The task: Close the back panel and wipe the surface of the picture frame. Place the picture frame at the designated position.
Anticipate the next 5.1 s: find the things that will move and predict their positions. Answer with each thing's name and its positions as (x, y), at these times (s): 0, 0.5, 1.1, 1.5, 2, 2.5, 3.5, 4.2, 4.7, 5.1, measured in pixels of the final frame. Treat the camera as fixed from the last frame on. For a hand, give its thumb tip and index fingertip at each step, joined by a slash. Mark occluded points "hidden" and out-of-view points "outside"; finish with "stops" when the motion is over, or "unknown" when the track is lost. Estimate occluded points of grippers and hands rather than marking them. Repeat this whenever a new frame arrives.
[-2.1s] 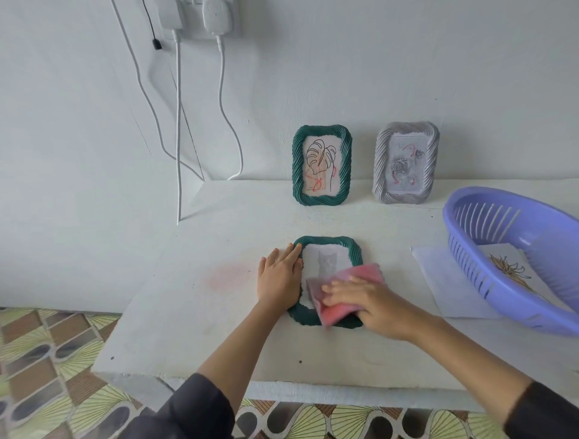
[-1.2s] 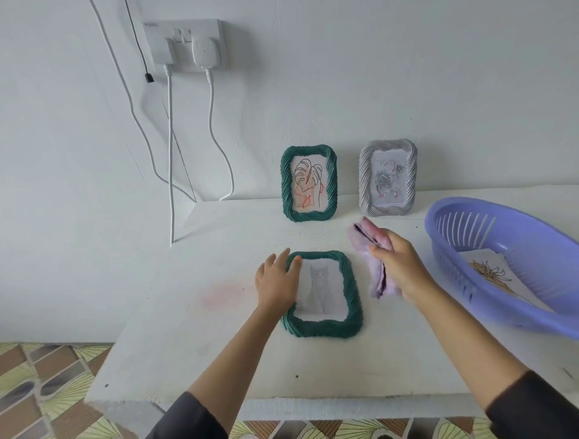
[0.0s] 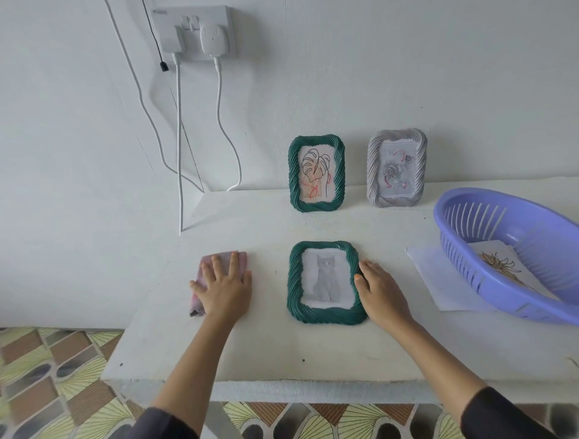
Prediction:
green picture frame with cat drawing: (327, 281) (327, 281) (332, 282) (317, 258) (260, 193) (239, 165) (243, 172) stops
left hand: (245, 269)/(232, 250) (248, 269)/(239, 249) (297, 279)/(295, 288) (286, 264)/(283, 254) (241, 210)/(240, 201) (228, 182)/(227, 175) (229, 189)/(225, 177) (227, 192)/(223, 176) (218, 189)/(209, 177) (273, 189)/(270, 167)
right hand: (359, 275)/(361, 258) (354, 276)/(363, 259) (355, 280)/(366, 291) (346, 264)/(345, 252) (283, 210)/(276, 200) (260, 176)/(263, 171) (256, 189)/(260, 184) (261, 195)/(263, 189) (262, 206)/(284, 196) (331, 168)/(345, 151)

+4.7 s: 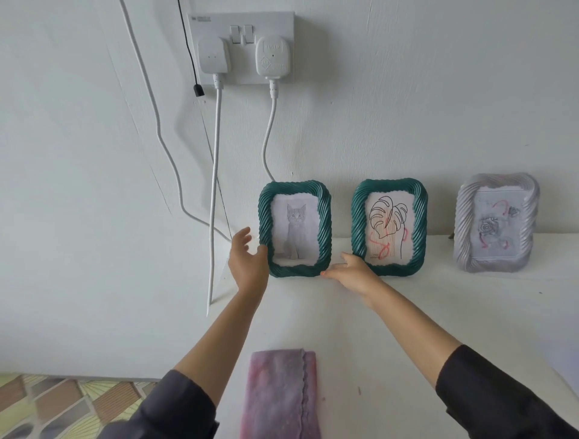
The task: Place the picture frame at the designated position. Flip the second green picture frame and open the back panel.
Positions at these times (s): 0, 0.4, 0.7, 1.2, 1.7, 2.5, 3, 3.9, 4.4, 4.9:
green rope-edged picture frame: (389, 227) (389, 227) (389, 225) (407, 249) (527, 350) (475, 411) (459, 398) (453, 397) (454, 398) (471, 411)
brown cardboard back panel: hidden hidden hidden hidden outside (478, 413) (462, 399) (455, 397) (456, 398) (474, 412)
paper with leaf drawing: (389, 227) (389, 227) (389, 226) (411, 251) (550, 367) hidden hidden hidden hidden hidden
left hand: (260, 247)/(247, 229) (342, 256)/(337, 225) (371, 267)/(361, 220) (373, 272)/(369, 233) (436, 318)/(416, 295) (413, 400)/(428, 385) (401, 340)/(396, 324) (402, 333)/(402, 338) (409, 338)/(408, 337) (430, 412)/(426, 407)
right hand: (317, 271)/(340, 251) (420, 227)/(438, 203) (413, 247)/(426, 206) (445, 271)/(452, 232) (552, 334)/(538, 283) (487, 428)/(467, 389) (493, 342)/(474, 329) (462, 332)/(460, 335) (481, 345)/(461, 332) (521, 436)/(507, 424)

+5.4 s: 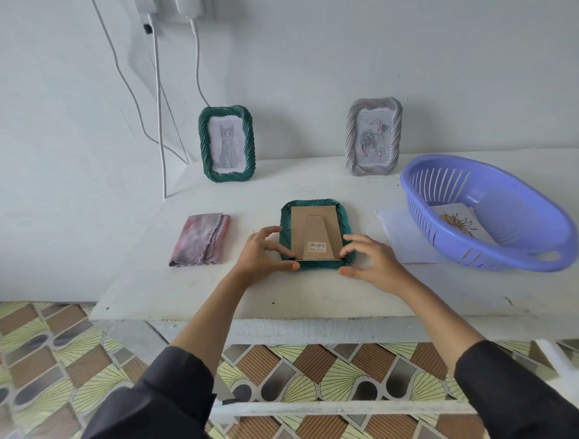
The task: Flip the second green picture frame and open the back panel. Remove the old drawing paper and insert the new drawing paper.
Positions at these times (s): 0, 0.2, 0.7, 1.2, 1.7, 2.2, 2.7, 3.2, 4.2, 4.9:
brown cardboard back panel: (316, 234) (316, 233) (315, 233) (316, 232) (316, 235) (317, 228) (276, 209) (252, 229) (254, 234) (254, 234)
paper with leaf drawing: hidden hidden hidden hidden hidden (328, 217) (328, 217) (328, 217) (325, 222) (395, 201)
left hand: (298, 268)/(297, 253) (299, 267)/(297, 254) (299, 267)/(300, 261) (284, 227)/(287, 228) (286, 223)/(290, 224) (298, 214)/(297, 212) (253, 204)/(256, 194) (232, 221)/(235, 213) (293, 228)/(286, 225) (350, 211)/(345, 200)
right hand: (337, 270)/(339, 258) (337, 269)/(339, 258) (336, 270)/(337, 264) (339, 251)/(338, 244) (334, 228)/(333, 218) (335, 226)/(334, 217) (338, 224)/(336, 213) (334, 230)/(332, 219) (334, 227)/(332, 218) (437, 225)/(432, 210)

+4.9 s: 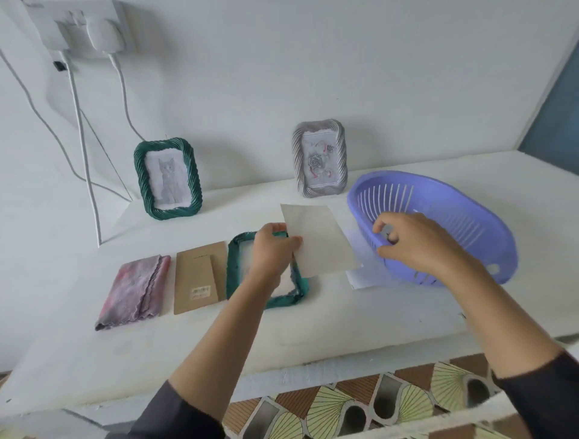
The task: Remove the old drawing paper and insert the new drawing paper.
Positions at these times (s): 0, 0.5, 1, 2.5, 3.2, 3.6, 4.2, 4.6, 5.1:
paper with leaf drawing: (318, 240) (370, 249) (368, 255) (369, 269) hidden hidden hidden hidden hidden
paper with yellow flower drawing: hidden hidden hidden (414, 237) (291, 173) (250, 252) (233, 258) (229, 265) (224, 268)
left hand: (296, 241)/(291, 229) (347, 250)/(336, 237) (350, 254)/(339, 239) (371, 215)/(363, 201) (301, 205)/(300, 215) (251, 246)/(258, 253) (241, 266)/(236, 258) (244, 274)/(239, 257) (245, 275)/(241, 259)
right hand: (382, 248)/(376, 232) (391, 229)/(389, 220) (376, 248)/(374, 239) (438, 256)/(441, 246) (297, 220)/(299, 218) (294, 256)/(299, 242) (286, 256)/(290, 247) (283, 264)/(285, 252) (282, 265)/(284, 249)

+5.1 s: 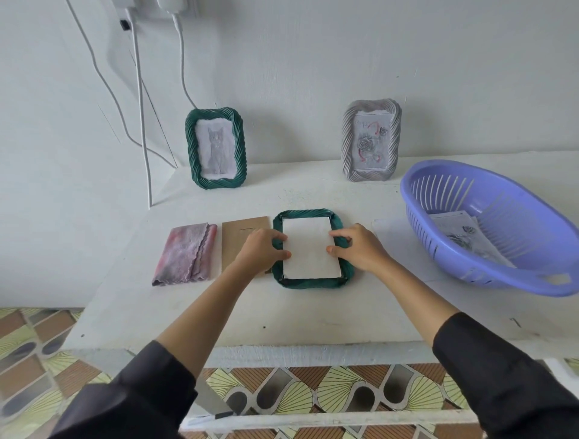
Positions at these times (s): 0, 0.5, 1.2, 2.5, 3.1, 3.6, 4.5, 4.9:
brown cardboard back panel: (242, 243) (242, 243) (246, 248) (313, 241) (313, 244) stops
left hand: (290, 252)/(285, 236) (270, 233)/(274, 226) (245, 251)/(231, 233) (316, 240)/(294, 226) (316, 239)/(297, 226) (312, 236)/(291, 244) (303, 237)/(286, 249) (285, 253)/(282, 255)
right hand: (326, 246)/(328, 231) (326, 247)/(328, 230) (326, 252)/(328, 232) (333, 236)/(330, 228) (335, 243)/(330, 232) (335, 243)/(328, 235) (328, 240)/(335, 244) (333, 252)/(343, 246)

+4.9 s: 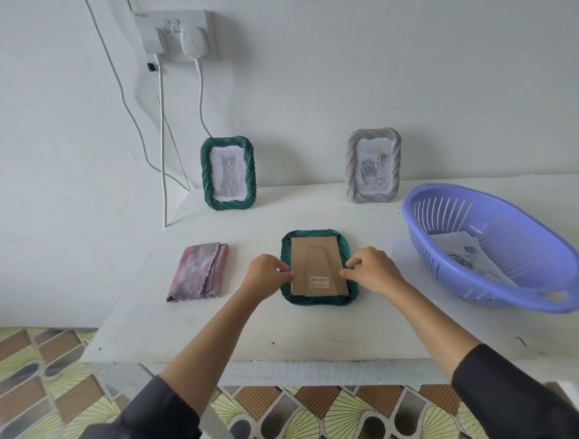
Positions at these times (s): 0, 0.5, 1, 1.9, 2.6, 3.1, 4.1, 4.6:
green rope-edged picture frame: (318, 267) (318, 268) (318, 268) (317, 267) (318, 267) (330, 256) (325, 266) (326, 269)
brown cardboard back panel: (318, 266) (317, 267) (317, 267) (316, 267) (318, 266) (330, 255) (325, 266) (325, 269)
left hand: (293, 271)/(290, 274) (299, 290)/(295, 282) (299, 296)/(298, 289) (298, 290)/(294, 293) (282, 269)/(282, 263) (289, 267)/(291, 259) (297, 238)/(296, 229) (300, 240)/(296, 229)
right hand: (339, 271)/(349, 265) (336, 299)/(342, 280) (337, 295)/(346, 292) (341, 287)/(351, 294) (356, 271)/(358, 263) (367, 254)/(366, 239) (344, 235)/(344, 229) (340, 235)/(339, 229)

